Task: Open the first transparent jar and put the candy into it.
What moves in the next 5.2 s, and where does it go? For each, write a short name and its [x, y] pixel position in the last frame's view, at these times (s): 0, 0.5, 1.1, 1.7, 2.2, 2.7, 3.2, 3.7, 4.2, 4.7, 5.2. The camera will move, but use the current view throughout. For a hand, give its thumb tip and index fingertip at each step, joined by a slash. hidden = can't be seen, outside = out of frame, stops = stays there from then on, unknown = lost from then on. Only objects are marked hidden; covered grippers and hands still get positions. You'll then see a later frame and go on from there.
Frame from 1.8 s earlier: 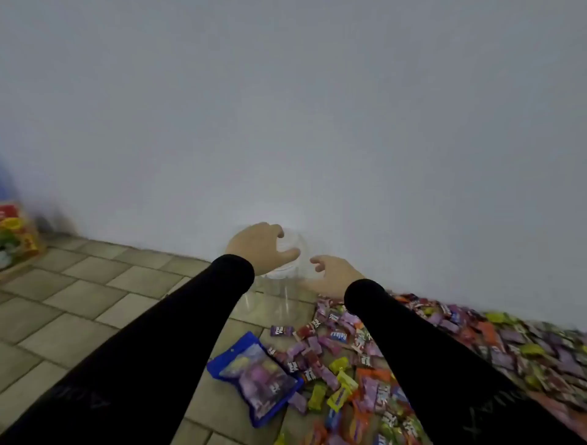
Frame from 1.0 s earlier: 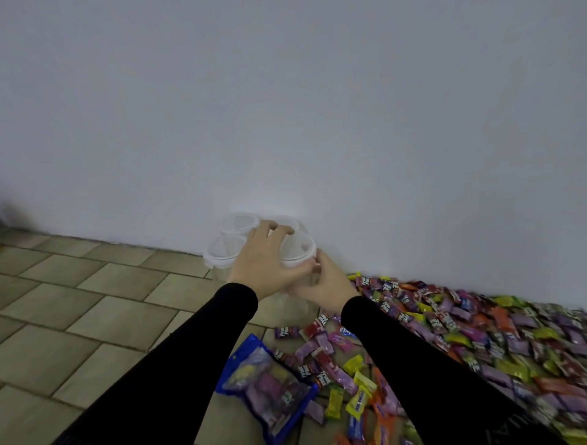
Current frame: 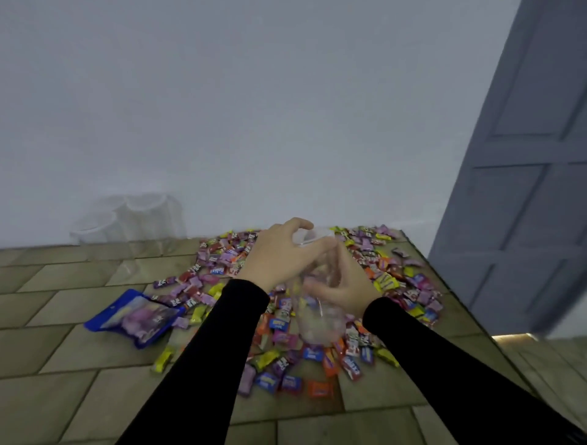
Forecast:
transparent plastic jar: [319, 298] [362, 347] [353, 349] [362, 377] [360, 345] [349, 335] [348, 335] [324, 327] [347, 332] stops
round white-rimmed jar lid: [313, 238] [360, 285] [354, 302] [366, 316] [362, 303] [350, 298] [351, 298] [336, 292] [349, 296] [347, 295] [353, 298]
left hand: [337, 237]/[320, 227] [386, 297]/[358, 277] [379, 333]/[357, 286] [398, 346]/[370, 310] [398, 325]/[355, 283] [351, 295]/[328, 322] [350, 288]/[310, 281] [361, 313]/[344, 282] [338, 253]/[327, 280] [335, 256]/[326, 277] [376, 325]/[362, 286]
right hand: [301, 278]/[312, 241] [349, 335]/[347, 278] [333, 352]/[341, 286] [346, 370]/[355, 313] [339, 350]/[336, 315] [334, 346]/[339, 297] [336, 352]/[344, 294] [350, 310]/[340, 282] [337, 350]/[341, 297] [337, 349]/[338, 295] [338, 351]/[339, 291]

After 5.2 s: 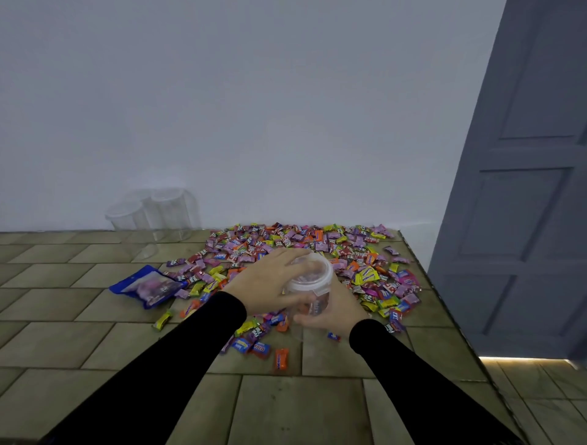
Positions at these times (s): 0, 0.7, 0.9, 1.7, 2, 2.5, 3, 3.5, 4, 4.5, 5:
round white-rimmed jar lid: [308, 273] [256, 281] [261, 364] [250, 379] stops
handful of wrapped candies: hidden hidden hidden hidden hidden hidden hidden hidden [274, 306] [268, 301] [262, 233]
handful of wrapped candies: hidden hidden hidden hidden hidden hidden hidden hidden [331, 297] [338, 270] [343, 219]
left hand: [314, 291]/[318, 263] [244, 254]/[252, 269] [268, 328]/[275, 334] [265, 344]/[274, 338] [288, 354]/[271, 348] [281, 324]/[287, 312] [277, 319]/[286, 302] [276, 314]/[278, 305] [267, 307]/[274, 304] [273, 305]/[274, 299] [278, 229]/[269, 223]
right hand: [293, 317]/[304, 270] [292, 322]/[312, 277] [295, 326]/[314, 274] [294, 328]/[316, 280] [335, 342]/[326, 295] [342, 323]/[311, 304] [322, 318]/[314, 300] [319, 313]/[306, 301] [330, 301]/[320, 291] [338, 280]/[331, 269] [341, 222]/[344, 211]

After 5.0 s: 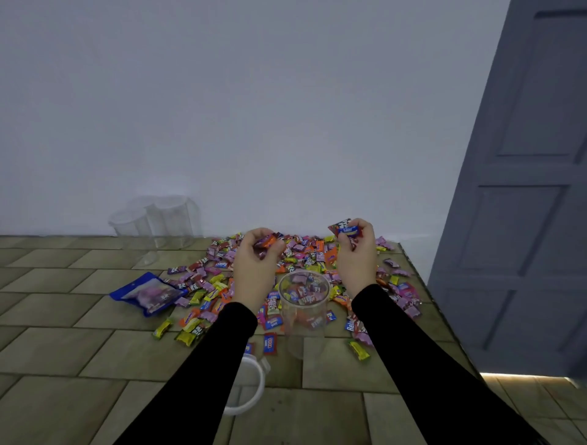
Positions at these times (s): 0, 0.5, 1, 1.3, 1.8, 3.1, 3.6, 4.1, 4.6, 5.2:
handful of wrapped candies: [266, 243] [280, 267] [284, 269] [302, 334] [302, 334] hidden hidden hidden hidden hidden
handful of wrapped candies: [346, 230] [333, 241] [333, 243] [331, 242] [321, 248] hidden hidden hidden hidden hidden
left hand: [281, 239]/[273, 233] [296, 260]/[289, 251] [293, 264]/[297, 263] [280, 262]/[293, 257] [263, 262]/[299, 267] [384, 303]/[383, 291] [406, 338]/[388, 323] [389, 320]/[374, 312] [376, 317]/[367, 308] [365, 293]/[362, 285]
right hand: [344, 234]/[347, 223] [327, 241]/[333, 233] [328, 244]/[335, 237] [325, 244]/[332, 236] [312, 250]/[322, 250] [394, 286]/[395, 286] [400, 291]/[402, 281] [377, 288]/[378, 283] [380, 276]/[383, 296] [402, 265]/[386, 282]

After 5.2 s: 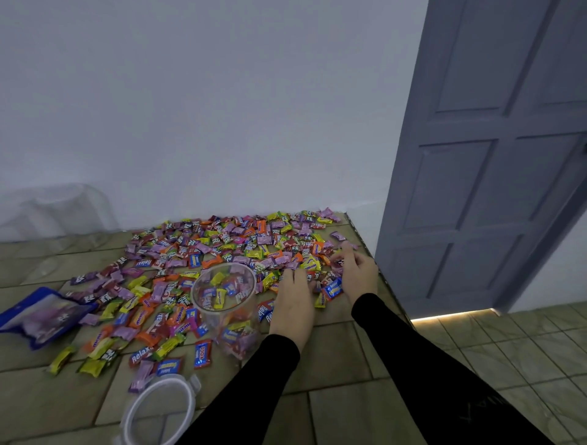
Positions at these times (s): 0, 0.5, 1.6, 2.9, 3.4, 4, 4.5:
handful of wrapped candies: [301, 275] [311, 262] [190, 242] hidden hidden hidden hidden
handful of wrapped candies: [335, 280] [344, 271] [265, 246] [242, 258] [239, 250] [225, 247] [216, 255]
left hand: [308, 278]/[304, 269] [316, 257]/[308, 259] [198, 234]/[191, 226] [204, 260]/[224, 256] [177, 260]/[229, 262] [183, 256]/[227, 260] [182, 254]/[227, 256]
right hand: [345, 242]/[330, 263] [363, 232]/[333, 254] [294, 209]/[263, 216] [277, 212]/[236, 226] [237, 222]/[223, 226] [213, 233]/[207, 231] [206, 237]/[207, 246]

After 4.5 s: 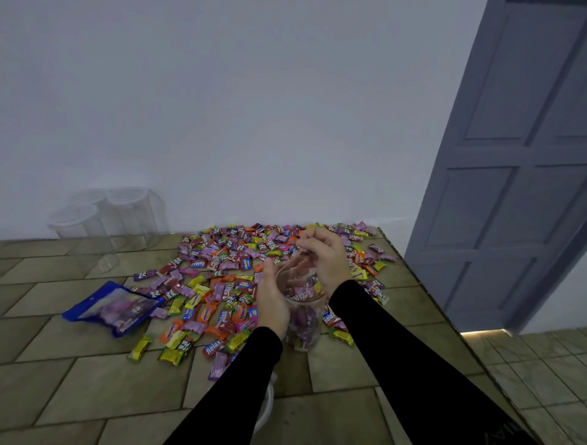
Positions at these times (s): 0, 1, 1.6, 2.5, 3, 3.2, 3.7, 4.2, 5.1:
handful of wrapped candies: hidden hidden hidden hidden hidden hidden [335, 235] [339, 220] [321, 186]
handful of wrapped candies: hidden hidden hidden hidden hidden [341, 237] [345, 226] [355, 211] [347, 205]
left hand: [270, 255]/[301, 259] [304, 227]/[311, 225] [384, 260]/[375, 252] [383, 257]/[372, 260] [359, 265]/[351, 259] [354, 269]/[352, 260] [342, 246]/[349, 239] [342, 232]/[350, 223] [318, 190]/[325, 188]
right hand: [296, 241]/[299, 248] [347, 239]/[350, 251] [383, 243]/[379, 249] [349, 235]/[348, 224] [337, 236]/[335, 228] [337, 236]/[336, 229] [340, 223]/[339, 224] [351, 209]/[347, 211] [350, 190]/[335, 201]

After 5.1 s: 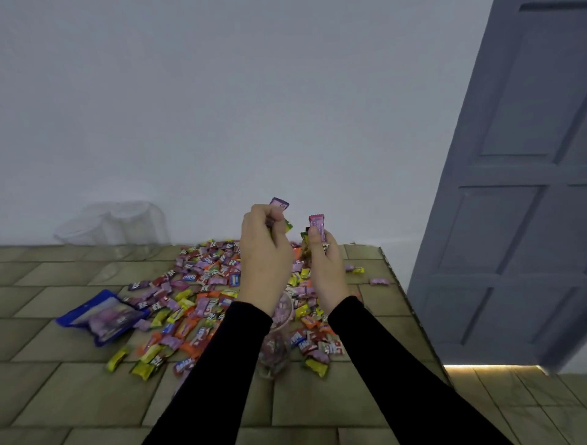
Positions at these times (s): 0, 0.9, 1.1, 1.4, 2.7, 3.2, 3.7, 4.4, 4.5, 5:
handful of wrapped candies: [279, 214] [233, 285] [236, 287] [233, 292] hidden hidden hidden hidden hidden hidden
handful of wrapped candies: [315, 232] [293, 253] [289, 253] [288, 254] [264, 276] [262, 284] hidden hidden hidden hidden
left hand: [276, 217]/[282, 216] [249, 281]/[236, 286] [251, 288]/[232, 294] [254, 284]/[231, 301] [225, 283]/[261, 290] [224, 282]/[261, 286] [226, 282]/[262, 290] [330, 281]/[332, 269] [341, 283]/[342, 269] [332, 284]/[330, 277]
right hand: [310, 218]/[308, 226] [286, 245]/[305, 246] [281, 248]/[297, 246] [280, 247]/[296, 246] [240, 278]/[257, 262] [254, 288]/[251, 260] [246, 288]/[243, 254] [335, 284]/[332, 274] [349, 289]/[346, 279] [339, 290]/[337, 283]

